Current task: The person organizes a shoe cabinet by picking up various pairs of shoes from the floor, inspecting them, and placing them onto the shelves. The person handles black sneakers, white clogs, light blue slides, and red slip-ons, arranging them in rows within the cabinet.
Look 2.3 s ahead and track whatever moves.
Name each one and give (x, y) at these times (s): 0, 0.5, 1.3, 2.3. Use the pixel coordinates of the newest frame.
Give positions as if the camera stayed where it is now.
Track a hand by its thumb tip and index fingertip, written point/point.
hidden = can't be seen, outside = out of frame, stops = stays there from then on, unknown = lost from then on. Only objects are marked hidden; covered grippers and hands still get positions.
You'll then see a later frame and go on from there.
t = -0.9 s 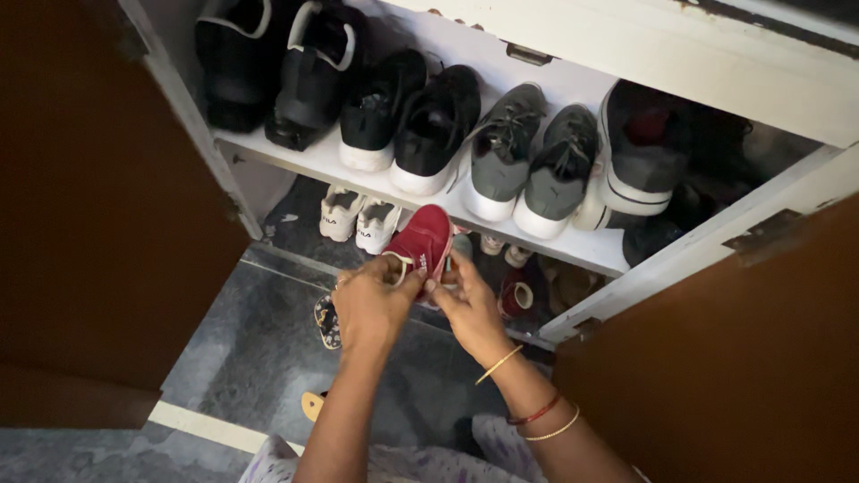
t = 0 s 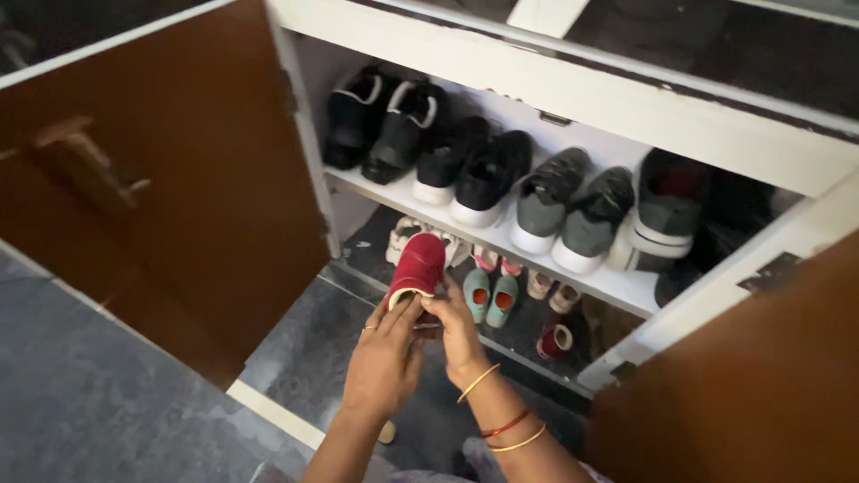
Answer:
small red slip-on shoe: (416, 272) (388, 271) (450, 260) (505, 338)
left hand: (416, 346)/(417, 299) (387, 337)/(382, 313) (436, 289)/(426, 266) (505, 351)/(490, 345)
right hand: (430, 300)/(432, 269) (395, 300)/(406, 263) (441, 291)/(458, 266) (553, 362)/(560, 350)

